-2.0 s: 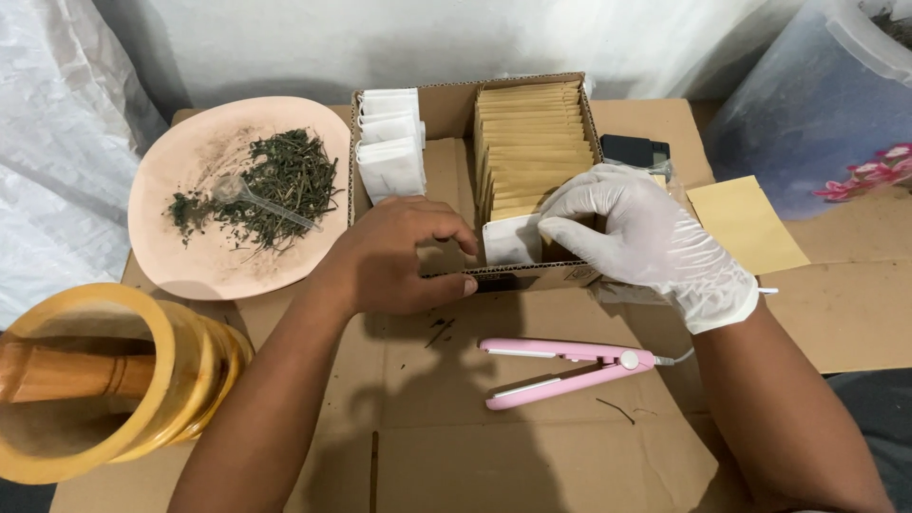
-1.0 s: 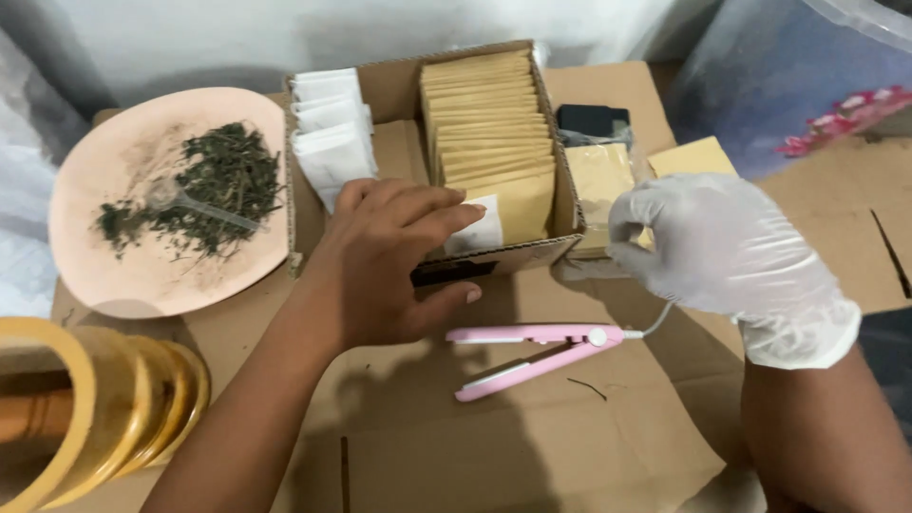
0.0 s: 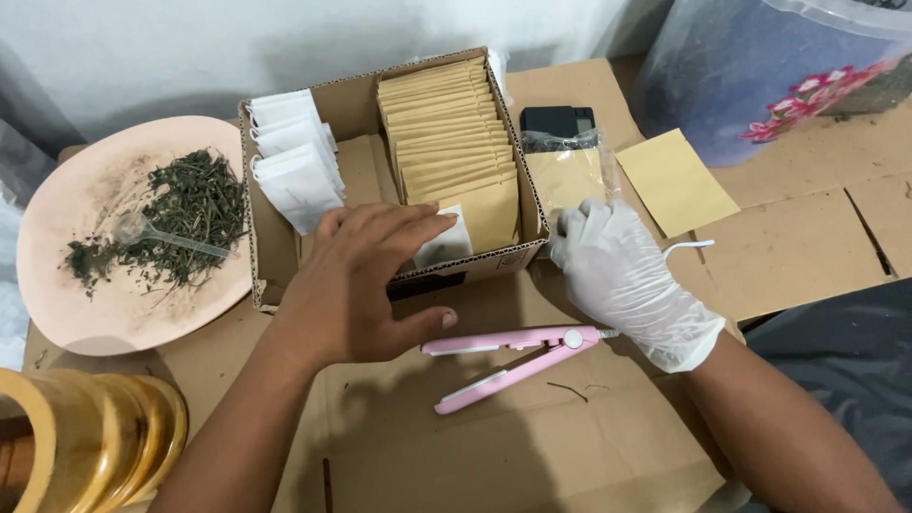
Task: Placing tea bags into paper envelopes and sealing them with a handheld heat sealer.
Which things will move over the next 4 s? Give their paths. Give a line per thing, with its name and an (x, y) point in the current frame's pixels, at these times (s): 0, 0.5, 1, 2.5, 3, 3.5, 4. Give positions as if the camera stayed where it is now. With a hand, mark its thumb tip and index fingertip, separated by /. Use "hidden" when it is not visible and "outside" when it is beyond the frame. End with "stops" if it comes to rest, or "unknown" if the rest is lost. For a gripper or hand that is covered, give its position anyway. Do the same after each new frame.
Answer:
brown paper envelope: (567, 188) (567, 189) (570, 191) (343, 223) (344, 242) stops
left hand: (451, 321)/(448, 224) (451, 320)/(446, 224) (451, 323)/(446, 218) (339, 232)/(317, 185) (348, 249)/(338, 193) (349, 233)/(311, 205) (336, 225)/(322, 190)
right hand: (586, 244)/(571, 244) (562, 236)/(563, 235) (576, 192)/(568, 197) (341, 223)/(327, 166) (346, 226)/(335, 185) (345, 222)/(327, 170) (353, 219)/(336, 179)

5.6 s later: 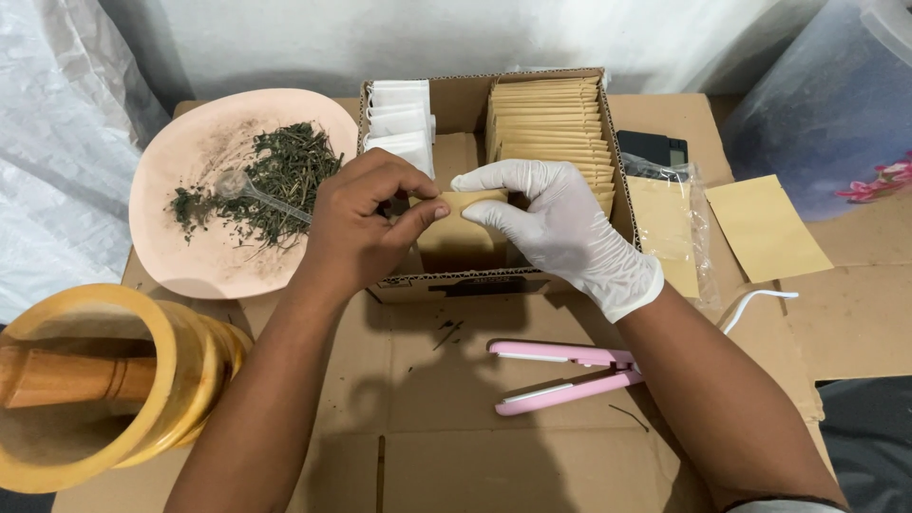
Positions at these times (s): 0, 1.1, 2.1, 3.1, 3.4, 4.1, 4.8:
left hand: (444, 200)/(437, 193) (445, 199)/(438, 193) (444, 205)/(440, 195) (455, 227)/(453, 216) (455, 221)/(450, 209) (450, 210)/(451, 210) (453, 208)/(453, 216)
right hand: (463, 207)/(456, 180) (462, 208)/(454, 183) (462, 208)/(456, 184) (460, 231)/(450, 214) (470, 216)/(457, 204) (473, 207)/(462, 202) (470, 205)/(458, 200)

